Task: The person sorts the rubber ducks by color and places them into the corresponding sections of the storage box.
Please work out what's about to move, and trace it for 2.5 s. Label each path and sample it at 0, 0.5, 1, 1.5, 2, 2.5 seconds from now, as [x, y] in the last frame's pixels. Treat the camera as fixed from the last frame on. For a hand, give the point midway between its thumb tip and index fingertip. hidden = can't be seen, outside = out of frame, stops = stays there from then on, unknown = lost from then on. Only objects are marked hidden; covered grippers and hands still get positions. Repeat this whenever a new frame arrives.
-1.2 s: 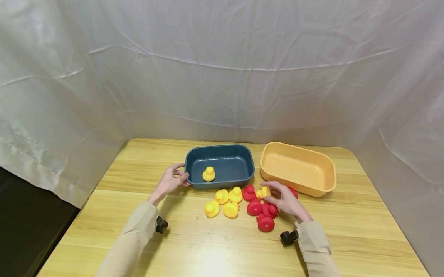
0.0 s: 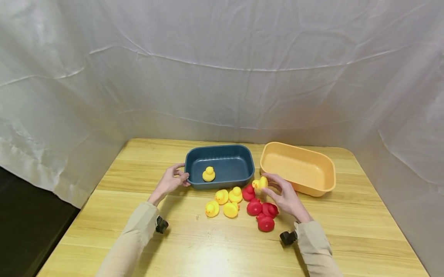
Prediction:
yellow rubber duck: [260, 184] [257, 176] [250, 167] [241, 161] [229, 161] [224, 162]
right hand: [263, 183] [260, 176] [252, 167] [242, 161] [231, 161] [225, 161]

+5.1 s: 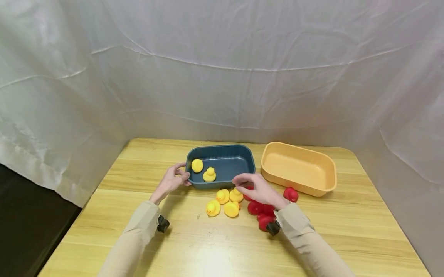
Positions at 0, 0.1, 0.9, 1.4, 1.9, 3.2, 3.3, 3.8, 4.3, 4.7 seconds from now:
yellow rubber duck: [237, 195] [237, 195] [237, 195] [237, 197] [239, 201] [240, 201] [240, 201] [238, 198] [236, 189] [233, 181]
right hand: [235, 185] [238, 187] [240, 194] [240, 195] [241, 196] [241, 199] [241, 199] [240, 194] [238, 187] [235, 179]

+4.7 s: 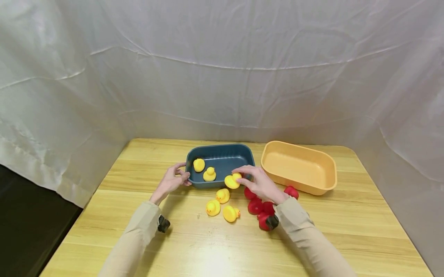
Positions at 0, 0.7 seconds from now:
yellow rubber duck: [232, 181] [230, 170]
right hand: [235, 178] [233, 168]

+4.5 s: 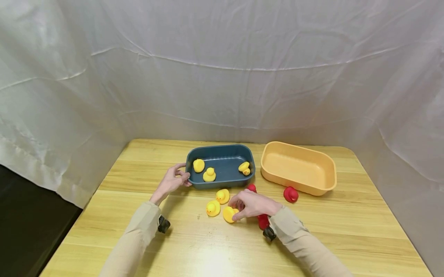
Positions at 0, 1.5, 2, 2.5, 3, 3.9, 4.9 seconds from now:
yellow rubber duck: [230, 215] [228, 201] [226, 193] [226, 184] [228, 176] [229, 165] [227, 162]
right hand: [232, 214] [230, 200] [229, 194] [230, 185] [231, 177] [232, 166] [229, 162]

